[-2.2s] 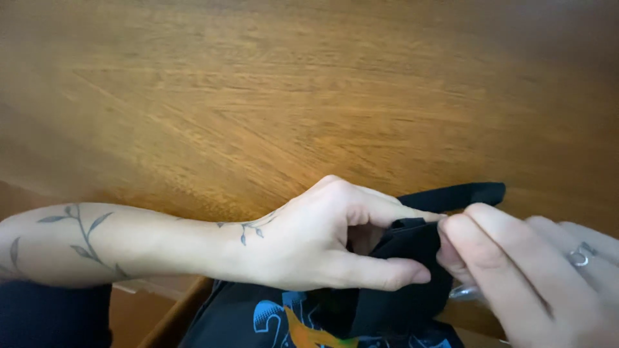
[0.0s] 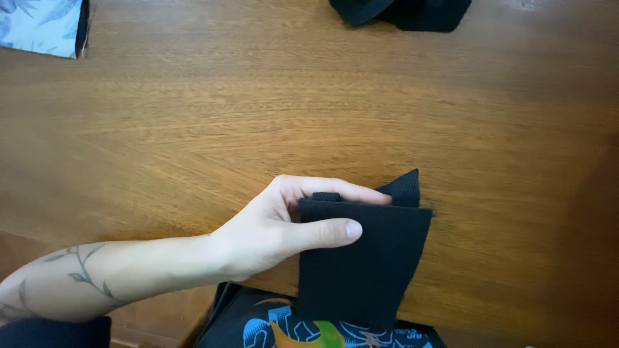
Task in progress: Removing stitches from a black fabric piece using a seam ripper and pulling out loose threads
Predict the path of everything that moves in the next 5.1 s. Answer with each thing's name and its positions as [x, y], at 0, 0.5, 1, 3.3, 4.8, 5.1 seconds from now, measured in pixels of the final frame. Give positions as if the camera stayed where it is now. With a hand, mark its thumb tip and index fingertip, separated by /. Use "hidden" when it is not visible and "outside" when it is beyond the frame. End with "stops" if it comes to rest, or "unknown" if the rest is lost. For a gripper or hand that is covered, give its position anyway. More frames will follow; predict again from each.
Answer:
black fabric piece with straps: [360, 259] [355, 266] [370, 273] [350, 274] [342, 233] [378, 197]
green seam ripper: hidden [456, 286] [453, 244] hidden [472, 261] [485, 213]
left hand: [356, 230]/[385, 201] [367, 238]/[398, 215] [366, 247]/[395, 228] [356, 263]/[377, 250] [342, 204]/[354, 181] [368, 249]/[360, 169]

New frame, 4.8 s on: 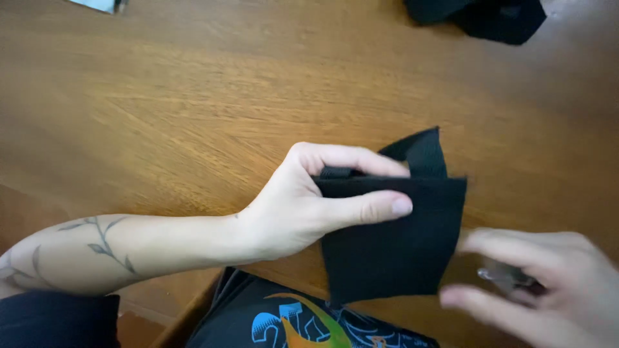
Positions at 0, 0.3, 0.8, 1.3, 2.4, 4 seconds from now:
black fabric piece with straps: [392, 234] [425, 201] [465, 235] [440, 276] [453, 267] [395, 284]
green seam ripper: [505, 277] [527, 232] hidden hidden hidden [478, 314]
left hand: [399, 205]/[409, 181] [424, 254]/[437, 172] [369, 190]/[381, 189] [396, 255]/[403, 244] [395, 230]/[418, 223] [405, 278]/[434, 227]
right hand: [437, 302]/[433, 257] [453, 246]/[492, 261] [559, 237]/[562, 280] [553, 301]/[528, 267] [560, 280]/[550, 277] [456, 246]/[447, 230]

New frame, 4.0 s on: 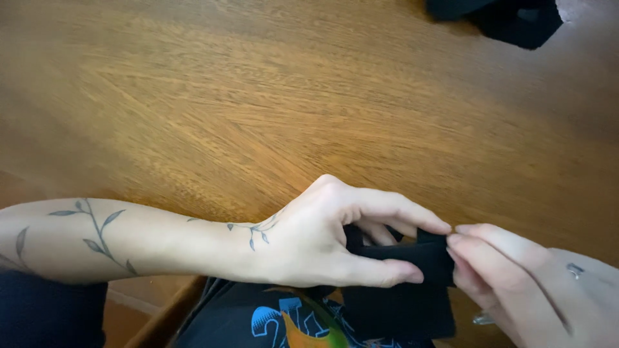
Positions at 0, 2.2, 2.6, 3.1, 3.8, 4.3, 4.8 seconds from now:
black fabric piece with straps: [401, 285] [416, 279] [414, 281] stops
green seam ripper: [483, 318] [595, 288] [544, 221] [537, 225] [518, 222] [542, 234] [530, 232]
left hand: [415, 280]/[446, 230] [412, 260]/[454, 203] [407, 262]/[448, 210] [407, 262]/[448, 215] [406, 260]/[448, 214] [406, 262]/[447, 216] [408, 266]/[449, 222]
right hand: [462, 249]/[455, 233] [562, 290]/[569, 253] [593, 221]/[576, 203] [579, 227]/[564, 205] [555, 210]/[539, 198] [589, 236]/[573, 215] [582, 229]/[564, 211]

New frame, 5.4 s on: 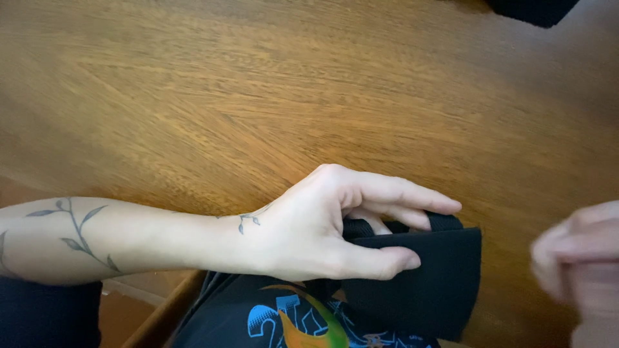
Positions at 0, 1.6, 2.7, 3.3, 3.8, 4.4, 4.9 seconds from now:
black fabric piece with straps: [418, 282] [410, 282] [419, 280] [429, 276] [406, 279] [393, 278] [392, 275]
left hand: [411, 261]/[454, 210] [414, 268]/[450, 187] [420, 262]/[456, 176] [430, 253]/[457, 206] [418, 259]/[451, 218] [412, 255]/[449, 215] [414, 250]/[452, 213]
right hand: [534, 261]/[557, 269] [458, 247]/[459, 225] unknown

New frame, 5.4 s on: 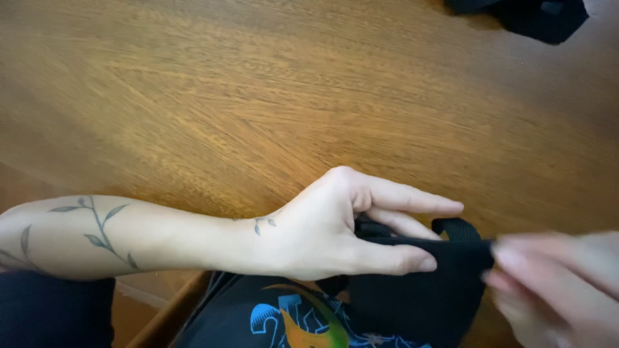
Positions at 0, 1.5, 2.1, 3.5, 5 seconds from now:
black fabric piece with straps: [416, 288] [421, 294] [428, 291] [471, 292] [489, 285]
left hand: [426, 267]/[463, 207] [436, 273]/[472, 203] [431, 267]/[472, 215] [499, 248]/[512, 218] [563, 241]/[573, 233]

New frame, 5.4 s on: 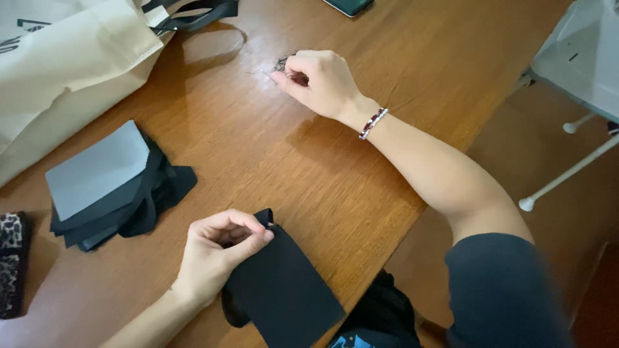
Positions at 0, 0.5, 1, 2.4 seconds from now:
black fabric piece with straps: [280, 287] [270, 290] [257, 314] [236, 311]
green seam ripper: hidden hidden [293, 267] [304, 231]
left hand: [269, 237]/[262, 237] [240, 242]/[247, 233] [225, 268]/[234, 248] [229, 284]/[230, 252]
right hand: [273, 77]/[300, 88] [229, 241]/[258, 220] [255, 271]/[254, 259] [279, 223]/[286, 231]

